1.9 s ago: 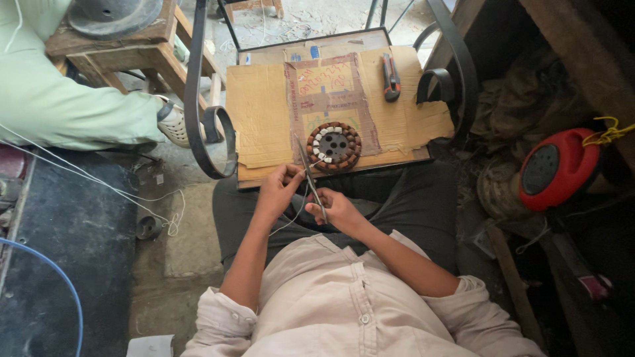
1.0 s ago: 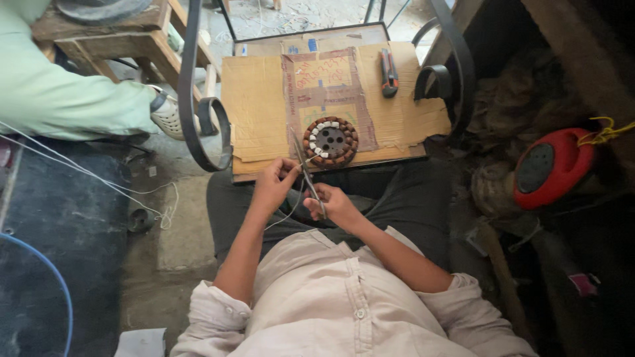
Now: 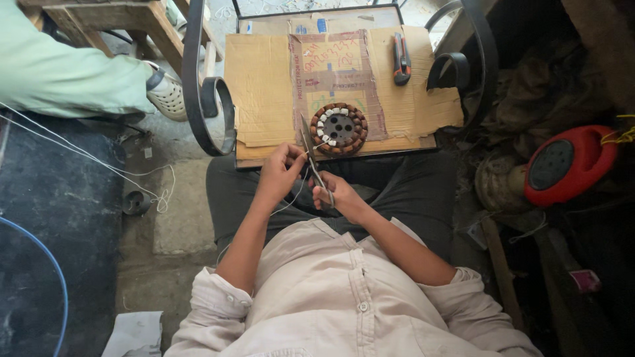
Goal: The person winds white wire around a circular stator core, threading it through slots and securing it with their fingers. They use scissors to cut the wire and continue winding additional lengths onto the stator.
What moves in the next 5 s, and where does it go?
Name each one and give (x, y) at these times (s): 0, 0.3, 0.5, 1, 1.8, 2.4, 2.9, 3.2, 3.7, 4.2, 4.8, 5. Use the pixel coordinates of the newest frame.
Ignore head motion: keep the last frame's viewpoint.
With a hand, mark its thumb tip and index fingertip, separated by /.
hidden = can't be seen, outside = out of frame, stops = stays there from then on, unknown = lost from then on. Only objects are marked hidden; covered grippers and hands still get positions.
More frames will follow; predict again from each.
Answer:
metal scissors: (314, 165) (313, 166) (311, 165) (331, 174) (374, 151) (372, 155) (376, 155) (377, 155) (349, 174) (317, 198) stops
length of white winding wire: (294, 200) (293, 197) (294, 197) (301, 195) (301, 195) (301, 195) (301, 195) (301, 195) (299, 191) (304, 176) (303, 181) (302, 181)
left hand: (305, 155)/(301, 156) (303, 154)/(300, 156) (303, 153)/(300, 156) (290, 158)/(292, 164) (169, 178)/(169, 164) (257, 176)/(262, 178) (262, 176)/(268, 178) (263, 175)/(269, 177) (280, 176)/(290, 186) (286, 188)/(308, 186) (282, 188)/(297, 193) (282, 188)/(296, 192)
right hand: (314, 189)/(310, 186) (313, 190)/(312, 186) (309, 198)/(309, 188) (338, 213)/(324, 186) (379, 173)/(360, 162) (380, 174)/(359, 163) (402, 170)/(357, 162) (412, 165)/(356, 161) (352, 217)/(336, 168) (321, 231)/(317, 188) stops

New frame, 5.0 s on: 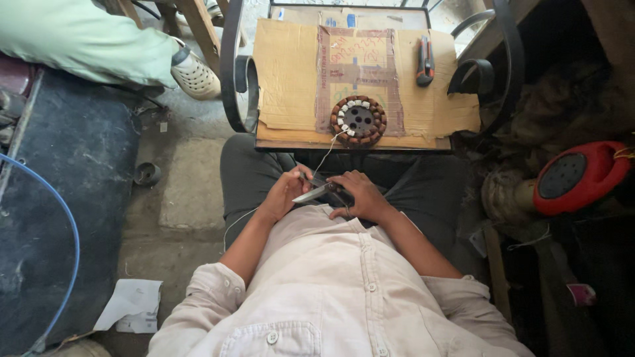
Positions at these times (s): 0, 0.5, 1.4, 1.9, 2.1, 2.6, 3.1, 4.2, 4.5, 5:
metal scissors: (328, 186) (327, 187) (329, 187) (329, 189) (329, 190) (329, 188) (327, 187) (322, 183) (327, 179) (333, 167)
right hand: (330, 219)/(329, 181) (332, 219)/(333, 185) (334, 219)/(335, 187) (335, 220)/(336, 188) (335, 220)/(337, 189) (336, 218)/(337, 186) (335, 218)/(336, 186) (343, 207)/(330, 181) (339, 211)/(329, 182) (377, 172)/(318, 176)

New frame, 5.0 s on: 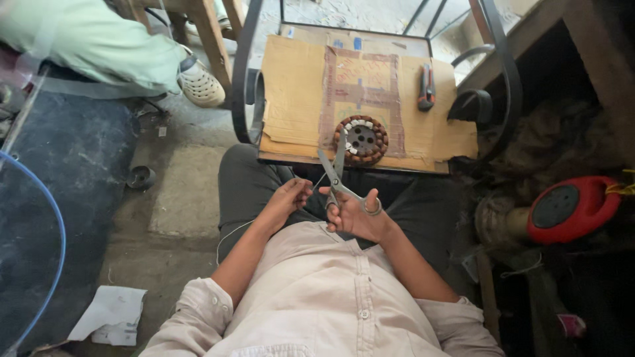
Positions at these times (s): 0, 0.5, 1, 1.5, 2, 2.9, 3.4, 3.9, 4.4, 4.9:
metal scissors: (336, 183) (301, 168) (304, 166) (299, 165) (300, 166) (301, 167) (302, 167) (301, 168) (301, 166) (309, 173)
length of white winding wire: (316, 183) (334, 164) (338, 163) (335, 165) (335, 165) (334, 166) (334, 167) (333, 170) (332, 170) (326, 174)
right hand: (379, 191)/(320, 191) (344, 161)/(292, 177) (350, 160)/(294, 173) (306, 175)/(303, 185) (298, 173)/(302, 187) (301, 173)/(304, 187) (312, 173)/(304, 187) (315, 164)/(294, 184) (305, 173)/(304, 189) (299, 191)/(303, 197)

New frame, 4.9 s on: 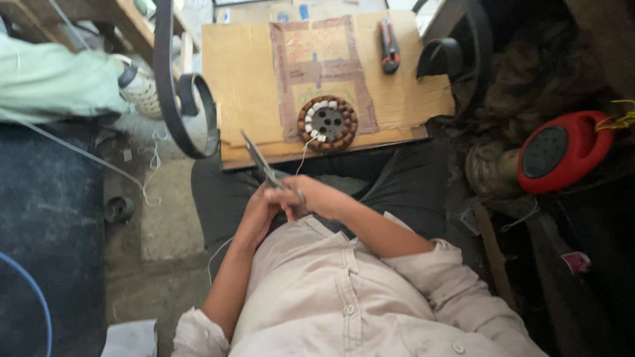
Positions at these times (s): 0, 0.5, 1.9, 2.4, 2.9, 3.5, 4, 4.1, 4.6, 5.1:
metal scissors: (272, 178) (362, 109) (358, 83) stops
length of white winding wire: (300, 167) (293, 179) (323, 171) (290, 202) (308, 203) (335, 203) (332, 202) (325, 206) (279, 212) (229, 240)
left hand: (278, 190)/(286, 192) (271, 184)/(283, 186) (327, 193)/(330, 184) (361, 129)/(367, 126) (307, 231)/(314, 240) (340, 242)/(358, 235) (332, 242)/(354, 239) (328, 237)/(348, 236) (271, 240)/(283, 236) (195, 277)/(197, 289)
right hand: (269, 196)/(277, 199) (345, 142)/(369, 136) (326, 198)/(325, 199) (331, 197)/(333, 200) (334, 195)/(309, 184) (332, 233)/(320, 222) (341, 186)/(313, 208) (348, 177)/(322, 188) (385, 159)/(383, 161) (445, 170)/(449, 170)

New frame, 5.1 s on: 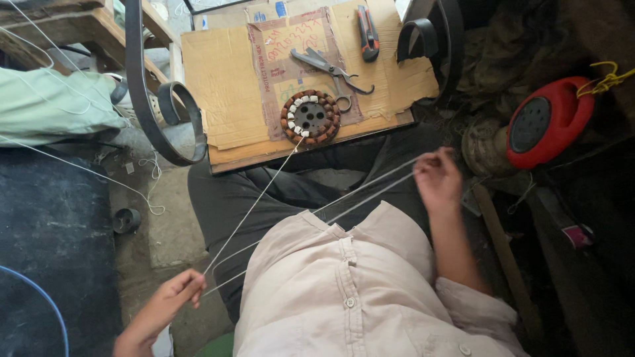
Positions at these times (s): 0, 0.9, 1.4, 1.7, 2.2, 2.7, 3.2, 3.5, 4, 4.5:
length of white winding wire: (228, 241) (221, 243) (247, 218) (259, 201) (271, 196) (276, 191) (278, 189) stops
left hand: (200, 280)/(203, 291) (174, 288)/(173, 290) (289, 157)/(289, 134) (305, 145)/(304, 129) (314, 146)/(308, 127) (304, 135)/(308, 129) (304, 136)/(309, 131) (304, 138)/(305, 125) (306, 141)/(303, 124) (308, 141)/(301, 120)
right hand: (443, 152)/(447, 152) (456, 206)/(467, 196) (324, 212)/(341, 209) (335, 205)/(333, 201) (333, 180)/(329, 182) (348, 152)/(347, 149) (335, 156)/(340, 151) (330, 154)/(336, 151) (318, 145)/(325, 146) (311, 125)/(311, 107)

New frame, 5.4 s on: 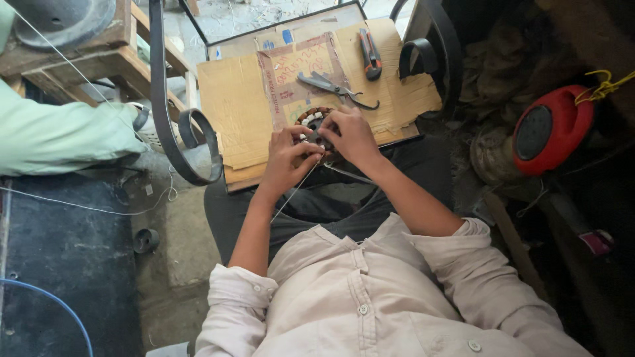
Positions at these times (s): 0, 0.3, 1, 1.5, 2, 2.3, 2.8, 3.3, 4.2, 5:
length of white winding wire: (335, 169) (348, 161) (358, 196) (414, 164) (345, 199) (344, 203) (356, 161) (351, 208) (374, 161) (364, 213)
left hand: (319, 159)/(321, 150) (320, 160)/(325, 152) (359, 250)/(371, 249) (347, 251)/(349, 235) (290, 210)/(288, 205) (302, 221)/(288, 207) (336, 242)/(329, 218) (322, 211)/(312, 195) (316, 160)/(320, 145) (312, 163)/(316, 145)
right hand: (321, 131)/(327, 128) (351, 99)/(349, 106) (492, 249)/(459, 241) (453, 180)/(440, 178) (395, 213)/(397, 203) (366, 187)/(375, 170) (386, 168)/(376, 178) (370, 177)/(381, 176) (418, 183)/(389, 190) (418, 259)/(401, 281)

